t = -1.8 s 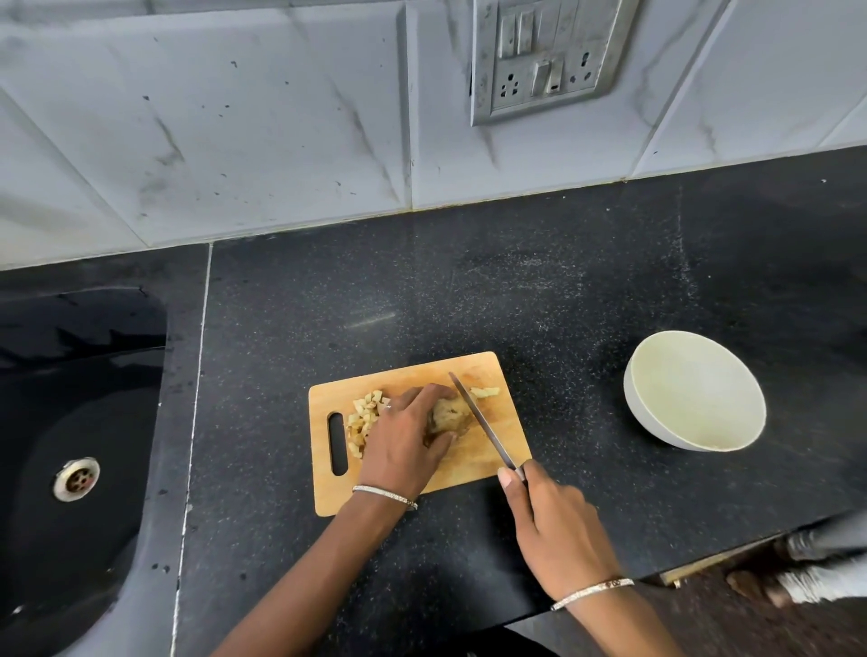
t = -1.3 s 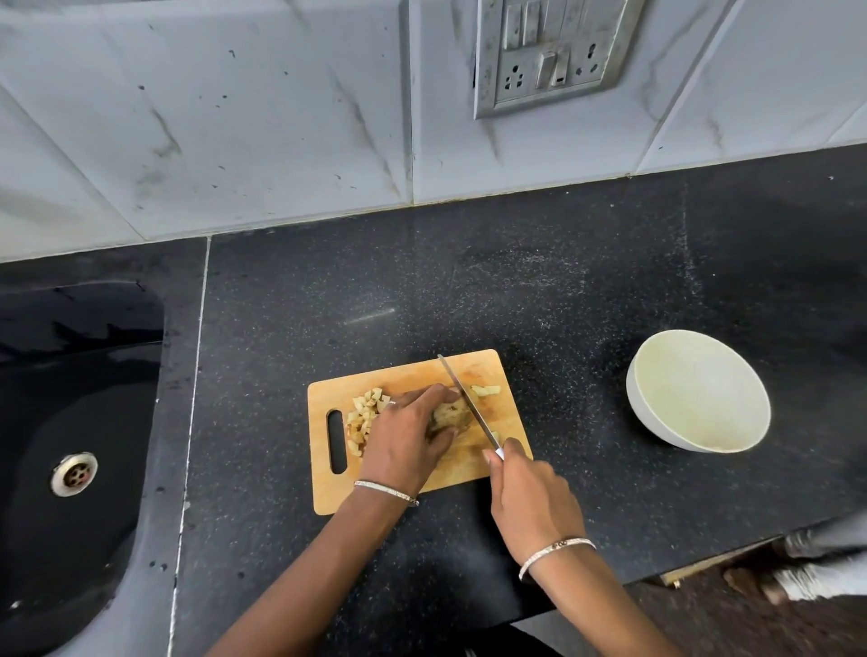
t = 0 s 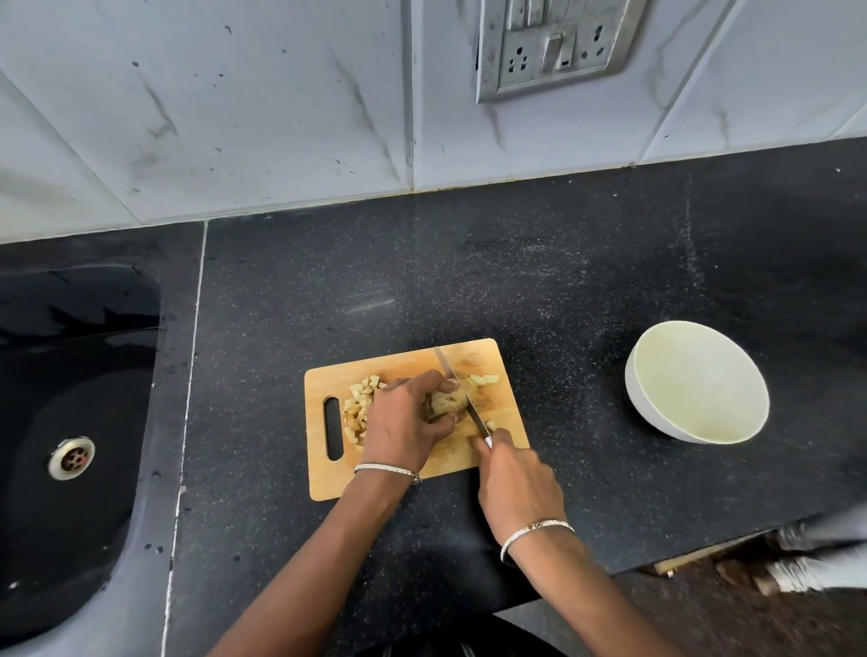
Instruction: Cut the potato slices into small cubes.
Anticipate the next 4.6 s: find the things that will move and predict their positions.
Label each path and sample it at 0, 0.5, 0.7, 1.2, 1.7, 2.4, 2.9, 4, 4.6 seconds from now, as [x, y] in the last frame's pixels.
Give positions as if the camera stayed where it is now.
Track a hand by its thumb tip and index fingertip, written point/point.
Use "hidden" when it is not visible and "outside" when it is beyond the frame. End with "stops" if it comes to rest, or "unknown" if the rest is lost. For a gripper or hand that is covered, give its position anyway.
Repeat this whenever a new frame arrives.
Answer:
kitchen knife: [478, 421] [479, 425] [480, 425] [480, 428] [480, 428] [488, 447] [529, 459] [475, 420] [472, 423]
left hand: [455, 416]/[454, 389] [456, 416]/[455, 388] [460, 417]/[469, 367] [462, 408]/[477, 378] [461, 407]/[478, 380] [462, 403]/[477, 379] [461, 424]/[451, 369] [450, 420]/[444, 385] [452, 421]/[444, 388]
right hand: [478, 433]/[490, 440] [476, 436]/[493, 441] [477, 437]/[492, 440] [478, 438]/[491, 439] [482, 438]/[494, 440] [491, 465]/[505, 473] [532, 489]/[546, 514] [476, 434]/[488, 434] [470, 435]/[486, 439]

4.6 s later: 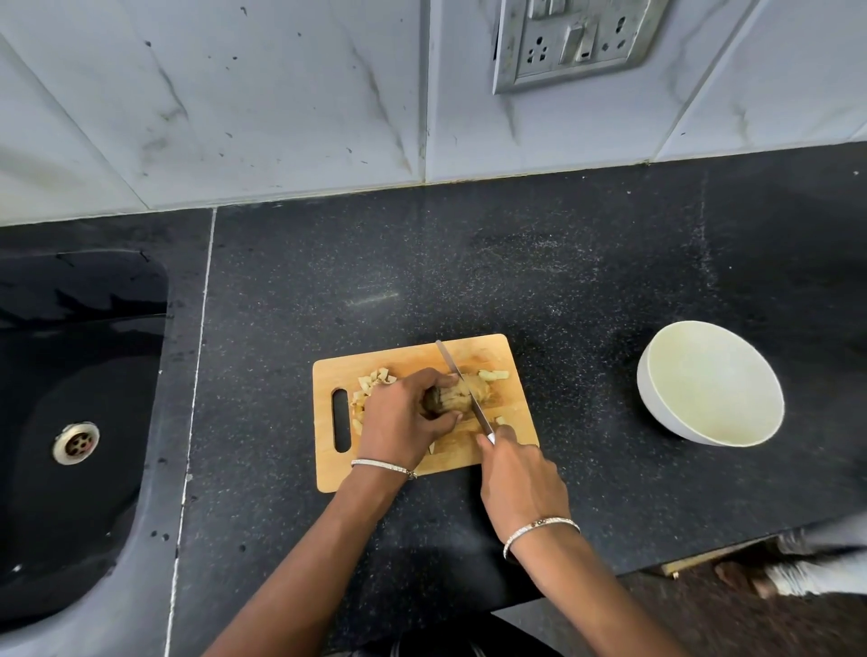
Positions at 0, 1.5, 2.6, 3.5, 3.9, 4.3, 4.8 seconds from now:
kitchen knife: [482, 419] [491, 444] [503, 464] [497, 432] [485, 428] [477, 415] [476, 422]
left hand: [462, 416]/[454, 382] [491, 410]/[466, 360] [487, 396]/[474, 367] [466, 414]/[450, 378] [464, 414]/[447, 383] [460, 412]/[446, 379] [460, 409]/[447, 380]
right hand: [481, 430]/[495, 435] [488, 456]/[498, 448] [504, 488]/[520, 499] [502, 456]/[516, 480] [488, 452]/[500, 469] [477, 429]/[488, 431] [476, 437]/[487, 438]

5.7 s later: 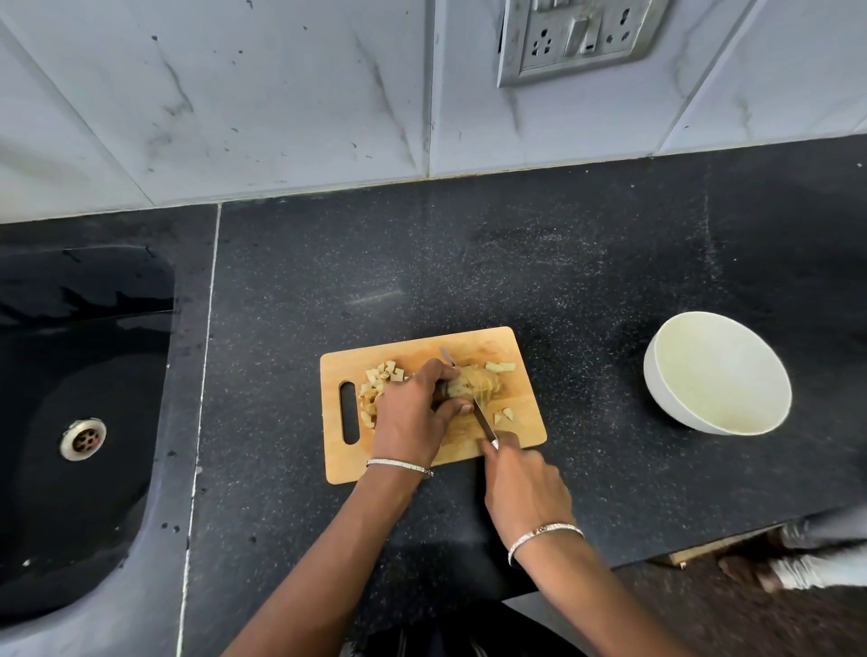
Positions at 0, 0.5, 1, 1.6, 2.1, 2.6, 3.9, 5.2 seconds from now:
kitchen knife: [485, 424] [488, 434] [489, 436] [497, 450] [544, 480] [490, 426] [474, 418] [498, 438]
left hand: [470, 400]/[453, 370] [470, 408]/[455, 365] [484, 390]/[467, 353] [484, 390]/[467, 353] [476, 403]/[454, 347] [464, 413]/[447, 378] stops
right hand: [484, 439]/[496, 435] [488, 451]/[500, 449] [490, 449]/[500, 447] [498, 471]/[514, 483] [558, 511]/[578, 539] [491, 449]/[503, 469] [473, 431]/[488, 436] [503, 465]/[514, 481]

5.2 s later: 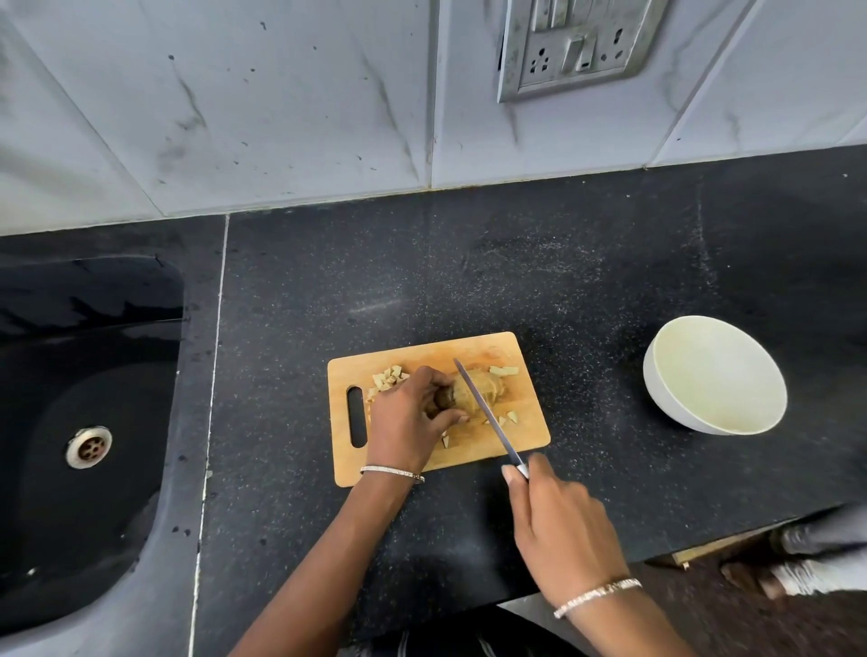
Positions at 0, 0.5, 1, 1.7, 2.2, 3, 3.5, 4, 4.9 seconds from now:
kitchen knife: [504, 439] [485, 430] [481, 429] [480, 435] [491, 451] [487, 442] [487, 443] [487, 441] [510, 468]
left hand: [471, 418]/[448, 385] [463, 416]/[448, 383] [460, 417]/[448, 386] [461, 415]/[447, 387] [462, 415]/[446, 388] [496, 415]/[455, 360] [484, 406]/[454, 370] [494, 417]/[452, 376] [487, 401]/[453, 374]
right hand: [510, 465]/[520, 481] [488, 450]/[500, 449] [481, 443]/[490, 441] [482, 449]/[491, 452] [498, 472]/[509, 481] [490, 457]/[497, 450] [489, 457]/[496, 453] [491, 457]/[496, 451] [516, 492]/[526, 506]

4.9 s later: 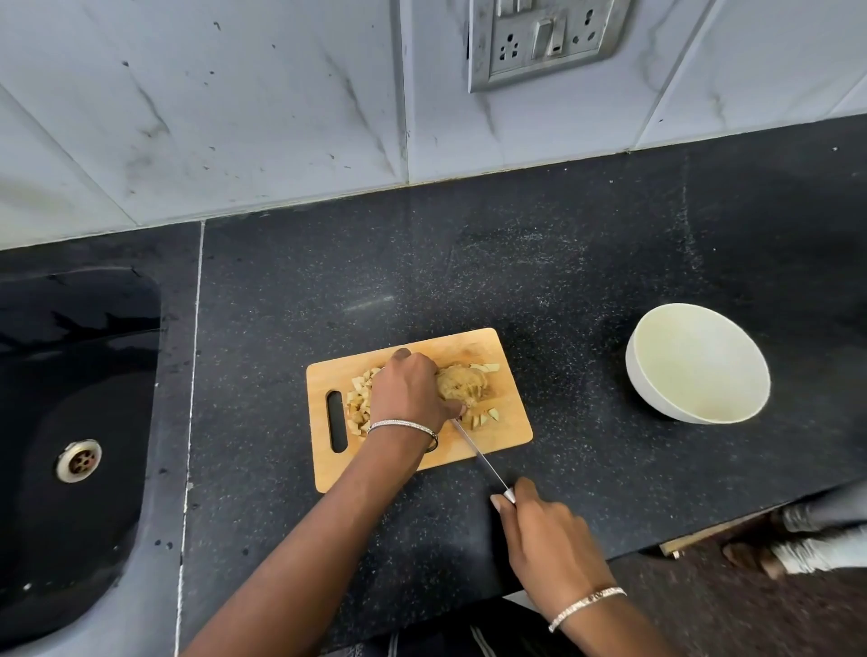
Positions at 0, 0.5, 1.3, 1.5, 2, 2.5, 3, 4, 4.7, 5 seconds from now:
kitchen knife: [490, 467] [533, 475] [458, 438] [453, 431] [454, 425] [462, 436] [456, 424] [460, 434] [464, 449] [464, 451]
left hand: [467, 400]/[432, 373] [455, 409]/[420, 359] [429, 412]/[424, 395] [426, 410]/[421, 392] [437, 418]/[420, 389] [440, 414]/[426, 395] [436, 413]/[427, 395] stops
right hand: [496, 492]/[508, 504] [545, 517]/[572, 538] [463, 459]/[475, 458] [459, 452]/[471, 446] [459, 446]/[472, 444] [465, 456]/[480, 461] [461, 443]/[475, 437] [460, 451]/[470, 445] [466, 468]/[482, 487] [468, 471]/[485, 501]

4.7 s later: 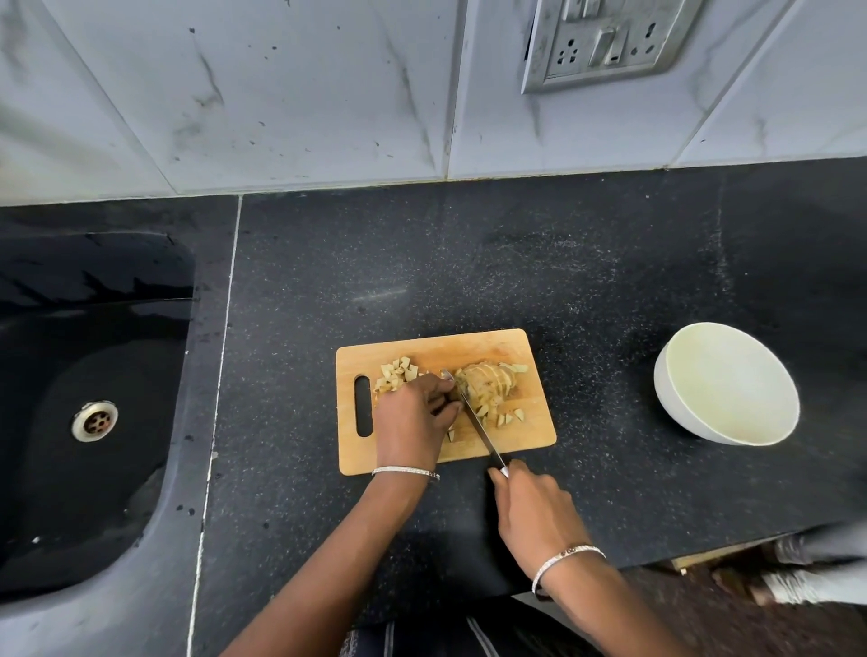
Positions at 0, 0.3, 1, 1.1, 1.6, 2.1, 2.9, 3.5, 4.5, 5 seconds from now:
kitchen knife: [489, 446] [491, 447] [491, 442] [491, 441] [492, 440] [506, 421] [499, 442] [494, 448] [498, 432] [491, 428]
left hand: [459, 406]/[453, 384] [459, 407]/[453, 386] [456, 403]/[448, 390] [455, 400]/[450, 389] [454, 400]/[451, 389] [475, 413]/[454, 369] [463, 405]/[458, 375] [456, 404]/[451, 375] stops
right hand: [491, 464]/[503, 485] [494, 467]/[508, 499] [495, 463]/[506, 473] [496, 462]/[508, 465] [497, 456]/[508, 460] [510, 452]/[524, 473] [503, 469]/[521, 499] [500, 469]/[513, 488] [503, 448]/[507, 458] [491, 443]/[496, 455]

